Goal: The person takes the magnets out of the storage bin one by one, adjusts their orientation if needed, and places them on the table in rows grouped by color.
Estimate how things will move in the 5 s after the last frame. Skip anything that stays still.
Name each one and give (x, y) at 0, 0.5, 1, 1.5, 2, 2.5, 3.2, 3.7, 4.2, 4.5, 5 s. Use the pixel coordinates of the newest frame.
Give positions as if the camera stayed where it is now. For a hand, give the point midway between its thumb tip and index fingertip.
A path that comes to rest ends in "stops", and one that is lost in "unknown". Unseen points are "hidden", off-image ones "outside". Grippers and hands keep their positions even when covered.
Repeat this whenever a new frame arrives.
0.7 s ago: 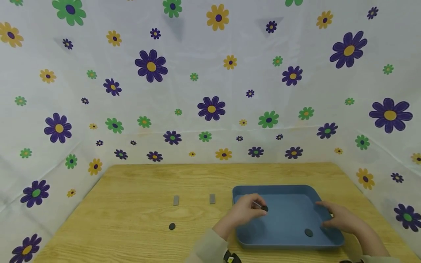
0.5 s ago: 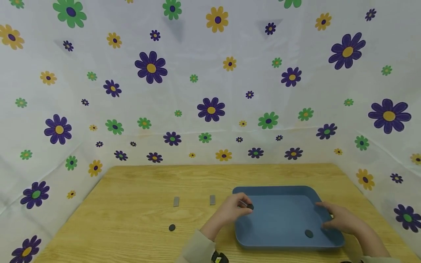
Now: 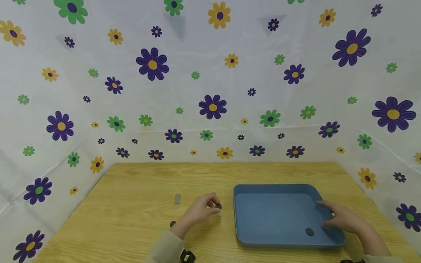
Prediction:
round black magnet: (218, 207) (199, 209) (198, 214) (198, 217) stops
left hand: (222, 205) (203, 207) (201, 212) (201, 217) (201, 218) (202, 215) (220, 203) (236, 202) (249, 204) (259, 204) (270, 205)

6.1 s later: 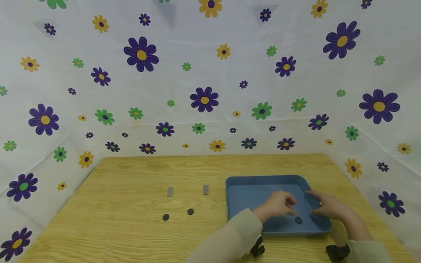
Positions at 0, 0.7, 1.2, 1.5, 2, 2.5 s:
round black magnet: (299, 220) (299, 220) (298, 219) (297, 217) (261, 197) (215, 203)
left hand: (295, 207) (298, 217) (298, 218) (296, 215) (261, 197) (217, 202)

